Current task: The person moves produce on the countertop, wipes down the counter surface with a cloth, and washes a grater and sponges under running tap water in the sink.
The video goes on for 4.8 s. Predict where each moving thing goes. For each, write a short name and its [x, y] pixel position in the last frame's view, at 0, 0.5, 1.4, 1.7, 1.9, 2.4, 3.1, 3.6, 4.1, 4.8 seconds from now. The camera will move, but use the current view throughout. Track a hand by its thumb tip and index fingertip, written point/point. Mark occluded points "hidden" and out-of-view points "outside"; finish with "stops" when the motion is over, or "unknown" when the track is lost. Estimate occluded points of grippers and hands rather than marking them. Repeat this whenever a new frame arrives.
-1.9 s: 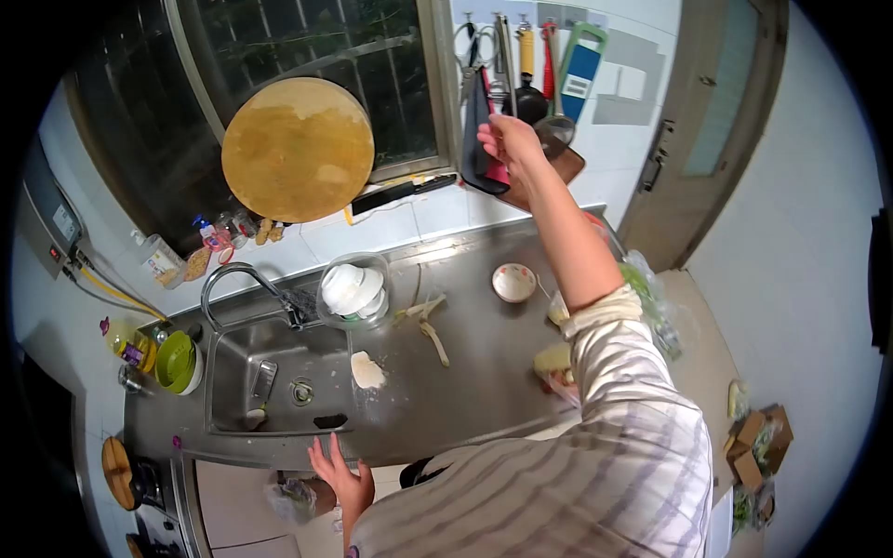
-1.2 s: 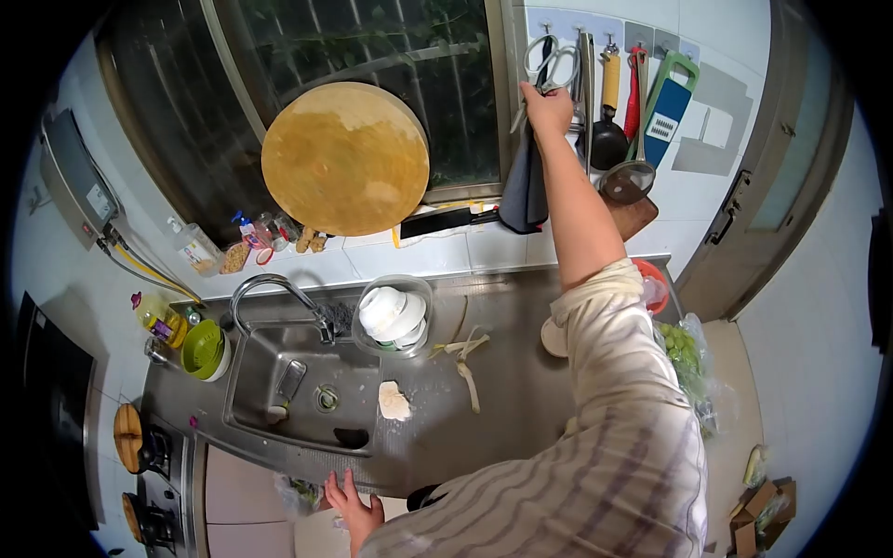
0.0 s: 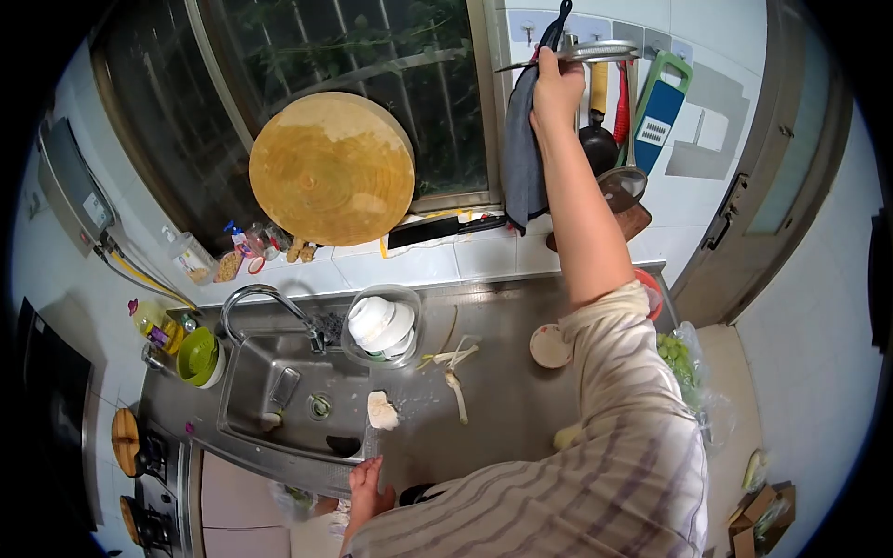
gray and pink cloth: [525, 160] [420, 455] hidden hidden hidden [413, 452] [451, 455] [462, 416] stops
kitchen scissors: [579, 54] [396, 367] hidden hidden hidden hidden hidden hidden hidden hidden
plastic bag of pale gourds and red vegetables: [568, 438] [568, 438] [568, 438] [568, 438] [568, 438] [568, 438] [601, 438] [585, 457] [510, 469] [512, 457]
left hand: [388, 489]/[379, 459] [417, 440]/[395, 416] unknown
right hand: [545, 50]/[552, 51] [384, 410]/[380, 387] unknown

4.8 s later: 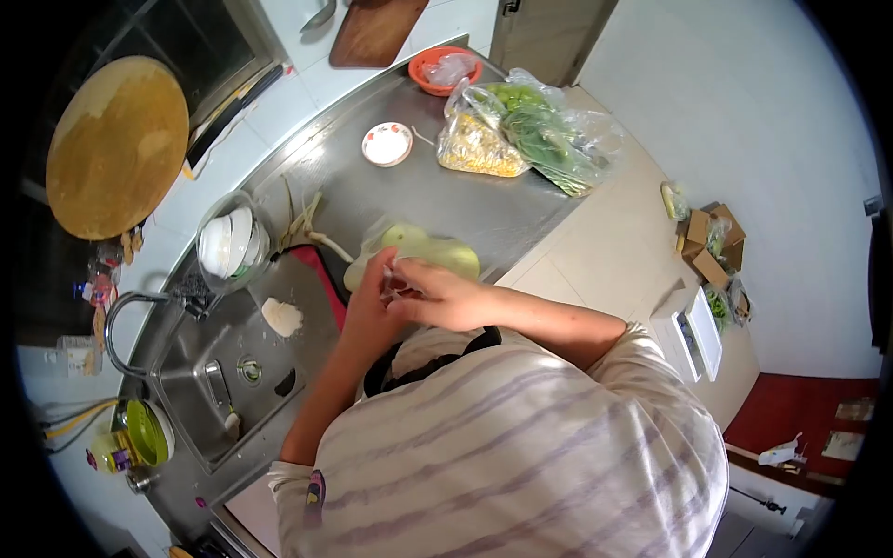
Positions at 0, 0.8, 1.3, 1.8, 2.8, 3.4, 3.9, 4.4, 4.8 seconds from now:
plastic bag of pale gourds and red vegetables: [416, 261] [428, 231] [429, 217] [490, 160] [496, 192] stops
plastic bag of leafy greens: [551, 144] [544, 143] [506, 175] [574, 156] [582, 152] stops
small white bowl with red pattern: [386, 144] [386, 144] [386, 144] [386, 144] [387, 145] [425, 57] [474, 33] [497, 54] [490, 66]
orange colander holding a plastic bag: [445, 70] [445, 70] [445, 70] [445, 70] [445, 70] [445, 70] [445, 70] [445, 70] [429, 79]
left hand: [410, 292]/[396, 254] [388, 217]/[391, 204] [398, 202]/[403, 192] [523, 134]/[535, 130] [454, 224]/[459, 180] [357, 335]/[339, 308] [350, 295]/[333, 268] [418, 77]/[414, 90] [414, 92]/[412, 91]
right hand: [394, 310]/[388, 280] [570, 166]/[600, 120] [532, 167]/[535, 167] [591, 153]/[584, 153] [420, 132]/[415, 132] [444, 60]/[436, 60] [486, 47]/[479, 44] [510, 64]/[504, 60] [507, 70]/[501, 69]

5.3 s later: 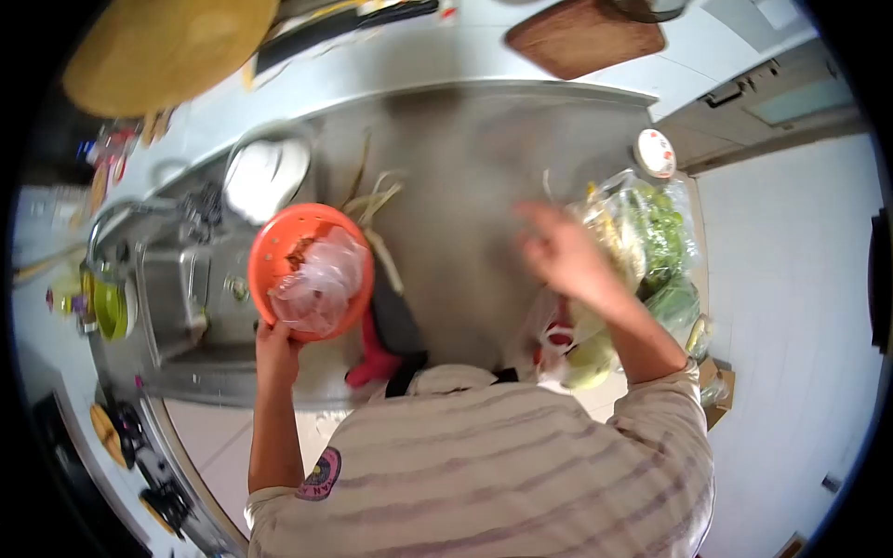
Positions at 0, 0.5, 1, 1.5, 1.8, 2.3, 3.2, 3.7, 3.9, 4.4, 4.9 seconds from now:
gray and pink cloth: [386, 335] [370, 310] [425, 311] [412, 343] [434, 343] [444, 301] [515, 206] [564, 146] [454, 127] [365, 240] [409, 188]
orange colander holding a plastic bag: [311, 272] [250, 388] [274, 395] [271, 405] [267, 408] [270, 404] [269, 410] [276, 386] [272, 380] [275, 396] [287, 388]
scallion stalk: [380, 251] [380, 251] [380, 251] [380, 251] [380, 251] [380, 251] [380, 251] [380, 251] [380, 251] [380, 251] [370, 286]
left hand: [287, 310]/[286, 294] [253, 417]/[248, 403] [270, 421]/[267, 404] [268, 428]/[267, 414] [263, 431]/[260, 417] [265, 425]/[261, 410] [269, 430]/[263, 409] [273, 413]/[270, 395] [268, 408]/[266, 391] [273, 422]/[270, 403] [278, 411]/[275, 389]
right hand: [528, 242]/[526, 213] [372, 358]/[355, 339] [449, 374]/[446, 351] [404, 380]/[406, 376] [421, 361]/[420, 360] [424, 326]/[435, 284] [502, 243]/[529, 210] [554, 152]/[571, 131] [449, 140]/[453, 114] [378, 255]/[355, 239] [380, 299]/[376, 288]

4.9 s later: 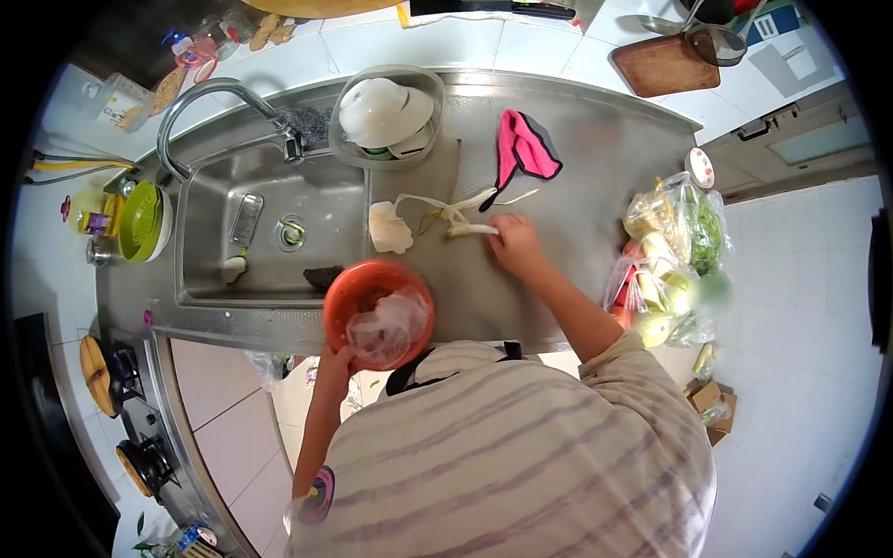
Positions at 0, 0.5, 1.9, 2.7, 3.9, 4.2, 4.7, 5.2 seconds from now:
gray and pink cloth: [525, 149] [525, 149] [525, 149] [525, 149] [519, 143] [516, 185] [507, 201] [507, 203]
orange colander holding a plastic bag: [378, 314] [415, 309] [415, 309] [415, 309] [418, 301] [425, 304] stops
scallion stalk: [474, 229] [461, 247] [395, 262] [392, 283] [436, 111] stops
off-white rag: [388, 227] [388, 227] [388, 227] [388, 227] [388, 227] [388, 227] [389, 226] [249, 263]
left hand: [354, 343]/[349, 321] [390, 303]/[372, 259] [336, 243]/[343, 241] [357, 305]/[366, 295] [385, 322]/[379, 296] [367, 283]/[354, 271] [396, 229]/[375, 211] [240, 268]/[240, 263]
right hand: [490, 238]/[491, 226] [488, 267]/[479, 242] [425, 286]/[399, 266] [417, 293]/[401, 276] [508, 159]/[523, 129] [520, 202]/[522, 172] [506, 220]/[511, 188] [508, 219]/[511, 188]

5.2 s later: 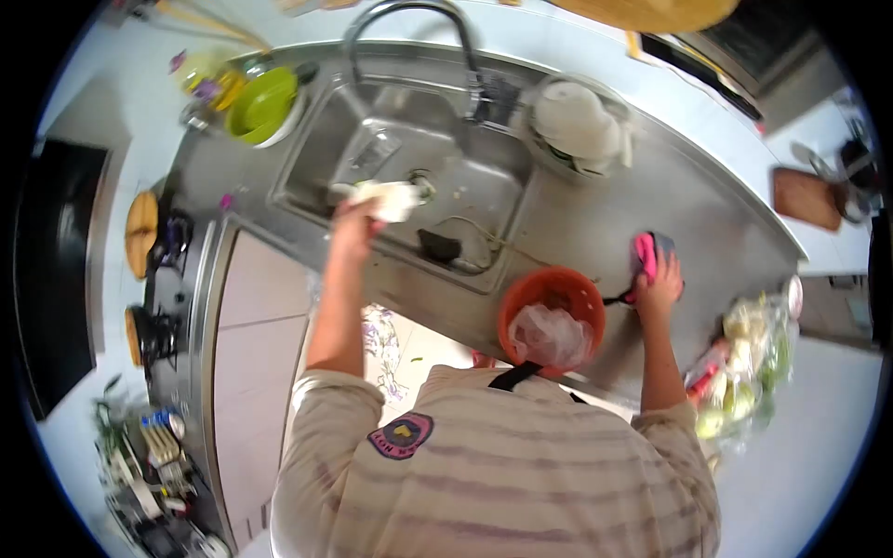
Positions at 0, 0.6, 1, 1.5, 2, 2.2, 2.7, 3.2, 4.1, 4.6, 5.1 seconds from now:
gray and pink cloth: [652, 259] [701, 296] [636, 270] [469, 238] [614, 341] [433, 261] [617, 315] [673, 323] [598, 219] [639, 297] [488, 263]
orange colander holding a plastic bag: [551, 321] [551, 321] [551, 320] [402, 227] [374, 202] [371, 202] [375, 207] [419, 231] [482, 246] [501, 228] [489, 175]
off-white rag: [386, 199] [300, 248] stops
left hand: [373, 200]/[374, 194] [289, 255]/[285, 259] [523, 327]/[524, 306] [366, 261]/[369, 228] [337, 222]/[343, 198] [330, 224]/[338, 197] [337, 226]/[345, 197] [376, 245]/[388, 217] [448, 273]/[446, 242] [459, 238]/[466, 216] [435, 184]/[447, 165]
right hand: [644, 274]/[659, 248] [690, 304]/[711, 293] [638, 286]/[647, 266] [464, 247]/[468, 218] [604, 354]/[618, 336] [432, 277]/[437, 261] [600, 324]/[620, 315] [666, 336]/[686, 331] [598, 239]/[596, 217] [646, 301]/[654, 288] [492, 279]/[491, 252]

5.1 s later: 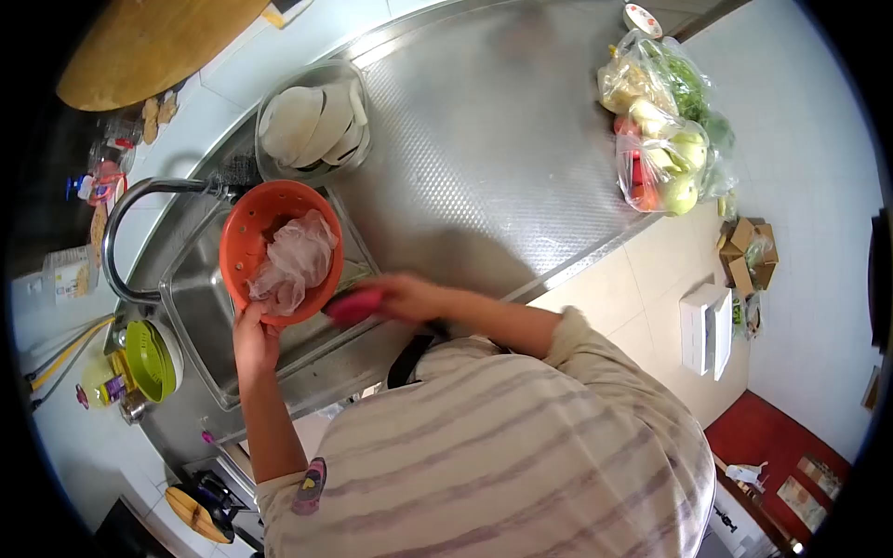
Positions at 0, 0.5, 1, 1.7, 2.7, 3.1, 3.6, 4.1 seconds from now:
gray and pink cloth: [359, 303] [402, 322] [575, 173] [479, 37] [261, 128] [283, 151] [335, 237] [378, 325]
orange colander holding a plastic bag: [282, 252] [318, 237] [467, 205] stops
scallion stalk: [359, 105] [359, 105] [359, 105] [355, 143] [294, 287] [302, 297] [285, 346] [269, 379]
clear basin of white bowls: [313, 124] [313, 124] [313, 124] [315, 159] [272, 310] [281, 313] [262, 341] [246, 367]
left hand: [261, 305]/[256, 279] [292, 282]/[284, 253] [435, 222]/[431, 203] [310, 227]/[307, 213] [294, 374]/[282, 358] [302, 378]/[291, 360] [282, 405]/[269, 379] [267, 422]/[253, 393]
right hand: [372, 312]/[351, 293] [426, 321]/[402, 315] [590, 173]/[580, 154] [479, 47]/[486, 25] [271, 113]/[247, 120] [300, 145]/[280, 143] [339, 245]/[338, 232] [379, 326]/[380, 316]

